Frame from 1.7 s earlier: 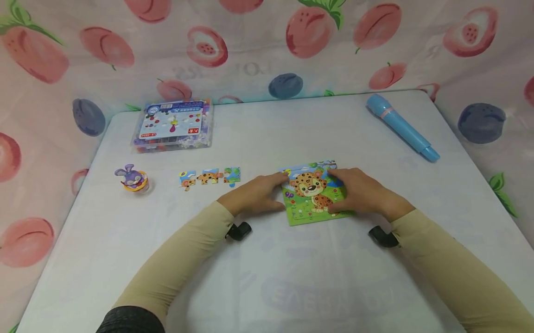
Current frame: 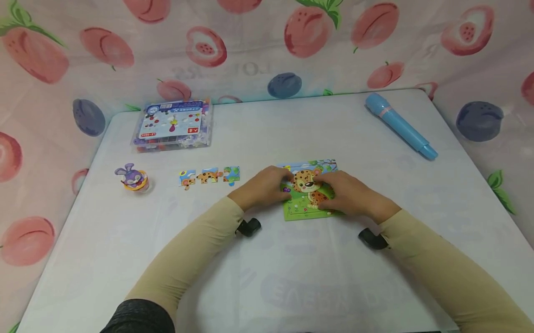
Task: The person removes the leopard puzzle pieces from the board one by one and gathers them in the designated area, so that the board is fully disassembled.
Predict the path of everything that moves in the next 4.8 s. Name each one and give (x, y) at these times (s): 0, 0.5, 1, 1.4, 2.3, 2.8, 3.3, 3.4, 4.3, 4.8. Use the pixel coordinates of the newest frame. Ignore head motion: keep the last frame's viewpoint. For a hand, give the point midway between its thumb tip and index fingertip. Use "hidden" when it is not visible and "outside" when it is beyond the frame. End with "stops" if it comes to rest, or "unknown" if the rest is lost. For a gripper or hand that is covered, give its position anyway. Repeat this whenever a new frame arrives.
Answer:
leopard cheek and butterfly puzzle piece: (295, 189) (295, 189) (297, 187) (297, 186) (292, 184) (272, 186) (250, 187) (245, 186) (197, 192) (189, 197)
left hand: (294, 187) (296, 187) (295, 187) (295, 187) (290, 183) (266, 183) (246, 185) (241, 185) (192, 192) (183, 198)

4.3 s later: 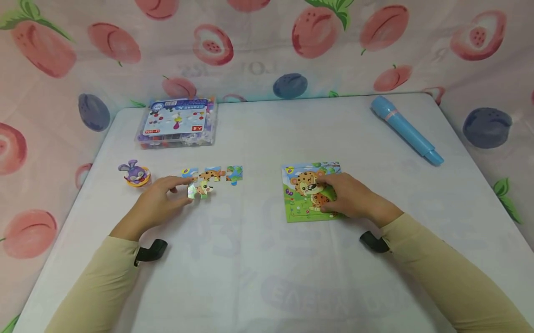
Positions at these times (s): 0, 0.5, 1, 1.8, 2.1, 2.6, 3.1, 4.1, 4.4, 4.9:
leopard cheek and butterfly puzzle piece: (199, 191) (191, 196) stops
left hand: (194, 190) (185, 197) (183, 198) (184, 197) (186, 197) (188, 197) (201, 190) (277, 187) (294, 186) (309, 186)

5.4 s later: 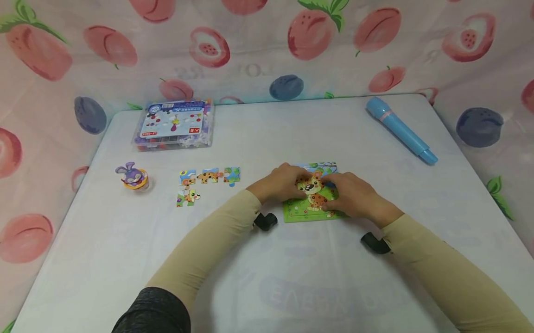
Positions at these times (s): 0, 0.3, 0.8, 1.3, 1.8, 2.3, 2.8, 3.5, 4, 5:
leopard face center puzzle piece: (313, 191) (313, 189) (313, 187) (310, 186) (302, 186) (293, 187) (262, 188) (226, 187) (212, 194) (211, 195)
left hand: (312, 186) (313, 185) (314, 182) (307, 183) (298, 180) (289, 179) (259, 179) (221, 182) (207, 188) (210, 195)

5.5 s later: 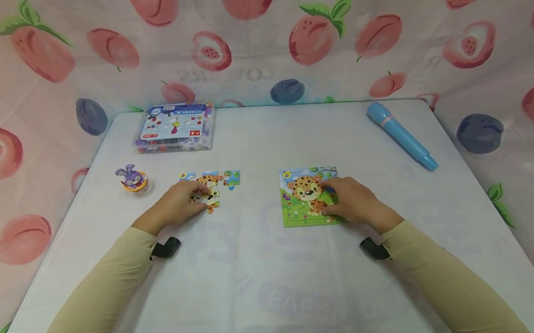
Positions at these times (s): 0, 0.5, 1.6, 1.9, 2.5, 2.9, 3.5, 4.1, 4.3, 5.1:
left hand: (210, 199) (209, 200) (206, 199) (207, 198) (233, 187) (271, 186) (298, 186) (320, 190) (322, 192) (324, 193)

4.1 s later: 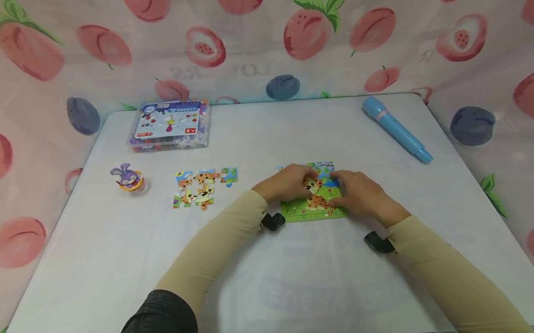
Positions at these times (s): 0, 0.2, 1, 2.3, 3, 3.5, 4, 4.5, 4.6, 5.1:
green and blue edge puzzle piece: (328, 188) (328, 188) (328, 188) (328, 186) (327, 186) (327, 185) (314, 177) (279, 175) (277, 175) (252, 183)
left hand: (317, 185) (319, 187) (321, 189) (322, 183) (321, 185) (321, 185) (305, 177) (273, 174) (271, 175) (247, 182)

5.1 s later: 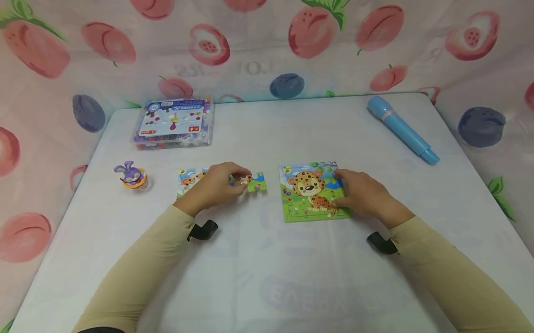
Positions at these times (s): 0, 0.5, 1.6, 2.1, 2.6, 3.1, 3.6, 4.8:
green and blue edge puzzle piece: (255, 182) (235, 186) (230, 192) stops
left hand: (250, 181) (229, 184) (226, 190) (226, 189) (224, 190) (228, 191) (235, 189) (302, 205)

